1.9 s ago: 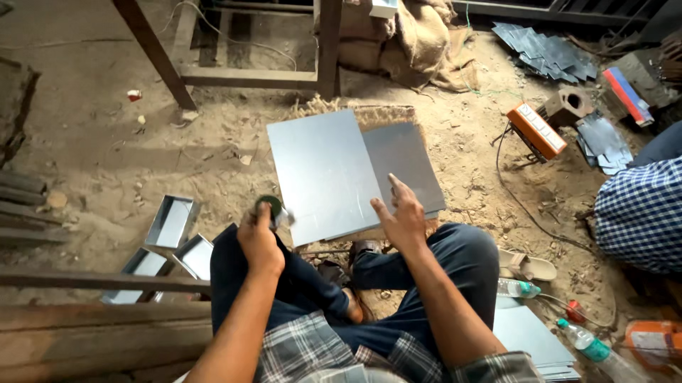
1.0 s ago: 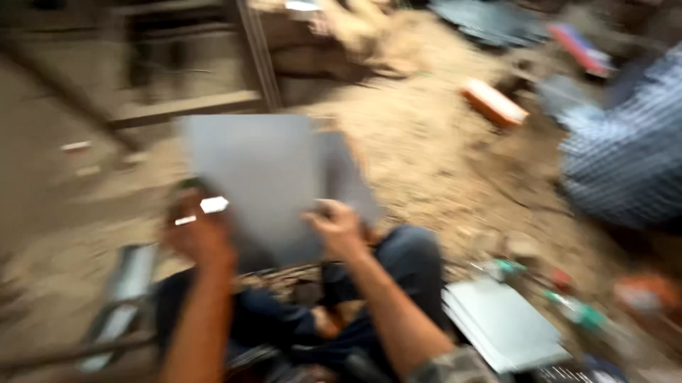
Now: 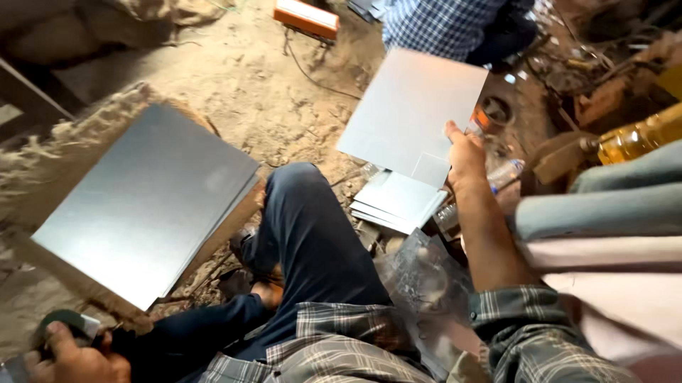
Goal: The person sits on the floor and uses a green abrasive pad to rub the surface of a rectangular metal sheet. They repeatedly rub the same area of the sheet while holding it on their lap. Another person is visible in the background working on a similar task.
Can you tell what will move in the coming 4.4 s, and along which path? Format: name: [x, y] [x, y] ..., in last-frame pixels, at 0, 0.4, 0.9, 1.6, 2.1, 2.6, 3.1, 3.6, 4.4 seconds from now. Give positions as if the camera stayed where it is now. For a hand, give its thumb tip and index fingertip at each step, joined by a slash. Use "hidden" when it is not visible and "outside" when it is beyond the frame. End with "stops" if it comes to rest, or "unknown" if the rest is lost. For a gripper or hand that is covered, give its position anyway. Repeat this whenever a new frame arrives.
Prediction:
scribed rectangular metal sheet: [413, 115] [421, 196] [419, 217] [394, 215] [412, 230] stops
plain rectangular metal sheet: [147, 204] [147, 204] [147, 204] [147, 204] [147, 204] [147, 204] [147, 204] [176, 244] [181, 240]
round green abrasive disc: [62, 331] [83, 341] [35, 348] [71, 330] [113, 286] [186, 291] [172, 321] [128, 343] [125, 333]
small square metal template: [92, 328] [111, 340] [61, 357] [94, 345] [151, 279] [215, 284] [211, 314] [157, 334] [156, 325]
left hand: [49, 333]/[51, 334] [75, 339]/[67, 335] [115, 314]/[110, 316] [120, 304]/[117, 306] [114, 275]/[109, 272] [181, 281]/[181, 275] [177, 311]/[176, 304] [122, 336]/[123, 327] [118, 329]/[118, 320]
right hand: [449, 125]/[446, 124] [434, 181]/[437, 177] [431, 208]/[432, 196] [418, 210]/[416, 202] [398, 170]/[401, 150] [251, 238]/[241, 216] [209, 307]/[208, 302] [217, 217]/[223, 177] [218, 246]/[234, 196]

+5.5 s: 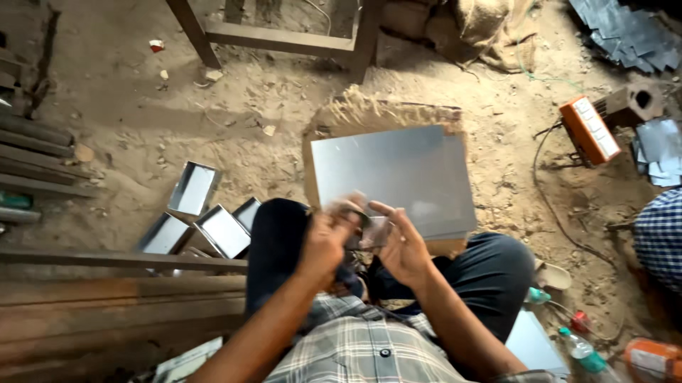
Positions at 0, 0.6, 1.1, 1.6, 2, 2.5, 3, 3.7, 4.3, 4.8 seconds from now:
plain rectangular metal sheet: [382, 179] [382, 179] [382, 179] [382, 179] [382, 179] [382, 179] [389, 179] [365, 180] [368, 181] [359, 178]
round green abrasive disc: [353, 220] [300, 220] [299, 206] [370, 200] [406, 234] [436, 249] [397, 270] [429, 275] [374, 262] [482, 230]
small square metal template: [373, 232] [356, 219] [356, 219] [356, 219] [356, 219] [356, 219] [358, 216] [327, 213] stops
left hand: [357, 218]/[361, 210] [293, 212]/[296, 209] [298, 191]/[308, 189] [372, 189]/[377, 189] [406, 226]/[412, 223] [337, 208]/[331, 209] [350, 211]/[325, 203] [327, 210]/[303, 199] [324, 218]/[317, 211] [329, 213]/[325, 206]
right hand: [398, 209]/[370, 203] [416, 208]/[425, 183] [599, 236]/[585, 210] [634, 243]/[613, 218] [459, 247]/[459, 225] [430, 247]/[429, 235] [390, 275]/[392, 269] [418, 276]/[422, 270] [372, 272]/[375, 260] [488, 230]/[492, 226]

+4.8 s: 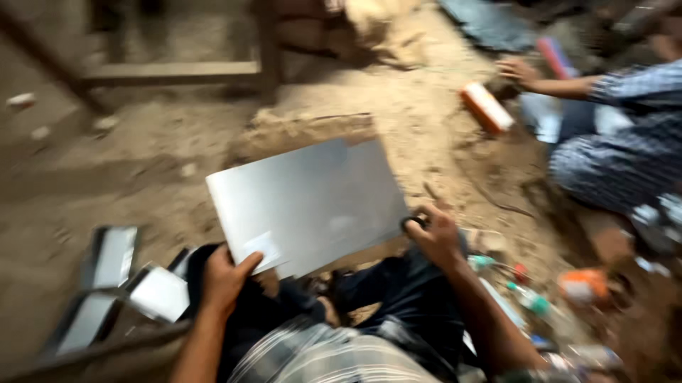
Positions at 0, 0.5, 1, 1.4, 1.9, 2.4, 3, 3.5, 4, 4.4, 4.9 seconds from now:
plain rectangular metal sheet: [288, 207] [304, 202] [301, 208] [293, 208] [301, 208] stops
round green abrasive disc: [413, 226] [379, 234] [379, 234] [372, 231] [385, 233] [399, 236] [395, 243] [393, 242] stops
left hand: [264, 253]/[260, 245] [263, 251]/[249, 261] [257, 253]/[251, 255] [257, 256]/[254, 250] [258, 251]/[252, 246] [280, 272]/[261, 241] [276, 276]/[260, 240] [276, 273]/[258, 245] [273, 273]/[255, 247] [273, 274]/[254, 248] [270, 273]/[249, 241]
right hand: [417, 224]/[421, 219] [375, 234]/[378, 226] [376, 230]/[379, 224] [372, 230]/[375, 221] [428, 220]/[427, 223] [405, 241]/[404, 241] [392, 242]/[390, 239] [389, 242]/[390, 237] [388, 240]/[389, 235] stops

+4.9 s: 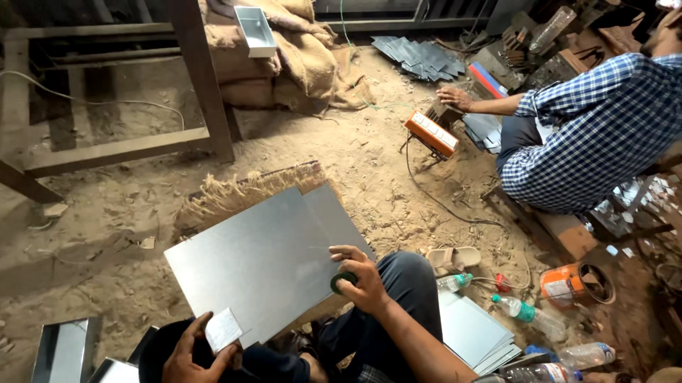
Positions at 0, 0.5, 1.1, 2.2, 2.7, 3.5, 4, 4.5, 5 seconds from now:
plain rectangular metal sheet: [252, 266] [252, 266] [252, 266] [252, 266] [252, 266] [264, 256] [283, 252] [287, 249] [275, 254]
round green abrasive disc: [344, 283] [344, 284] [343, 285] [342, 281] [339, 277] [343, 263] [356, 251] [359, 244] [356, 253]
small square metal template: [223, 330] [222, 329] [222, 333] [221, 332] [219, 331] [236, 317] [258, 313] [259, 310] [240, 315]
left hand: [232, 346]/[204, 315] [224, 347]/[197, 316] [228, 350]/[195, 320] [226, 349]/[199, 320] [224, 348]/[201, 321] [240, 320]/[218, 312] [260, 312]/[230, 309] [263, 310]/[233, 305] [240, 313]/[214, 309]
right hand: [340, 283]/[342, 278] [341, 284]/[342, 279] [340, 286]/[342, 279] [338, 281]/[337, 274] [335, 275]/[334, 270] [339, 263]/[340, 257] [353, 248]/[353, 247] [359, 240]/[357, 243] [354, 248]/[357, 243]

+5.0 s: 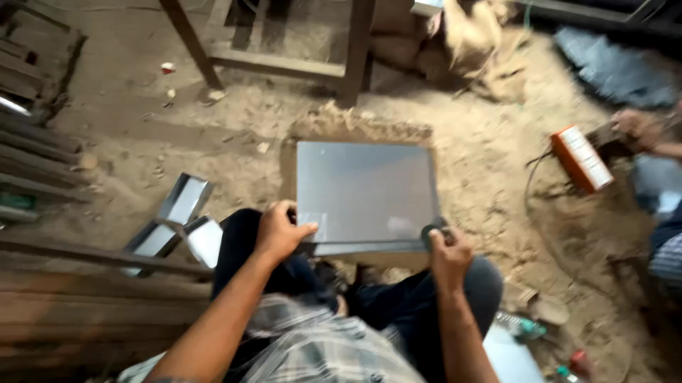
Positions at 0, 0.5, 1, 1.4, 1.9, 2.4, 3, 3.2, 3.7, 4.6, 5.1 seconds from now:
round green abrasive disc: [434, 235] [403, 239] [352, 246] [347, 253] [344, 253] [344, 253] [343, 252] [343, 251] [345, 255] [369, 221] [345, 215]
small square metal template: [312, 227] [304, 224] [319, 225] [319, 225] [317, 227] [317, 227] [317, 227] [316, 225] [317, 228] [326, 232] [326, 234]
left hand: [313, 225]/[296, 211] [294, 220]/[285, 203] [305, 242]/[295, 223] [297, 244]/[291, 236] [306, 247]/[305, 210] [305, 244]/[305, 211] [306, 242]/[304, 211] [306, 243]/[302, 208] [305, 245]/[302, 209] [331, 227]/[291, 198] [329, 228]/[313, 221]
right hand: [435, 229]/[439, 226] [405, 239]/[409, 235] [348, 244]/[350, 241] [343, 253]/[344, 250] [342, 254]/[344, 252] [341, 254]/[344, 252] [342, 253]/[343, 251] [342, 253]/[343, 251] [343, 253]/[345, 251] [367, 218]/[367, 220] [340, 211]/[350, 215]

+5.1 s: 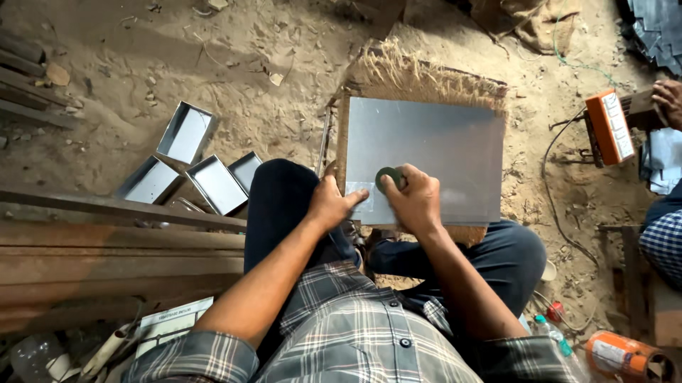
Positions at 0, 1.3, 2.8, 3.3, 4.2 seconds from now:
round green abrasive disc: [390, 181] [388, 191] [386, 199] [388, 206] [391, 191]
left hand: [367, 191]/[345, 180] [367, 188]/[345, 191] [369, 185]/[346, 186] [370, 185]/[347, 189] [371, 188]/[354, 165]
right hand: [386, 176]/[395, 181] [383, 186]/[386, 188] [382, 193]/[387, 197] [382, 199]/[384, 200] [386, 187]/[388, 192]

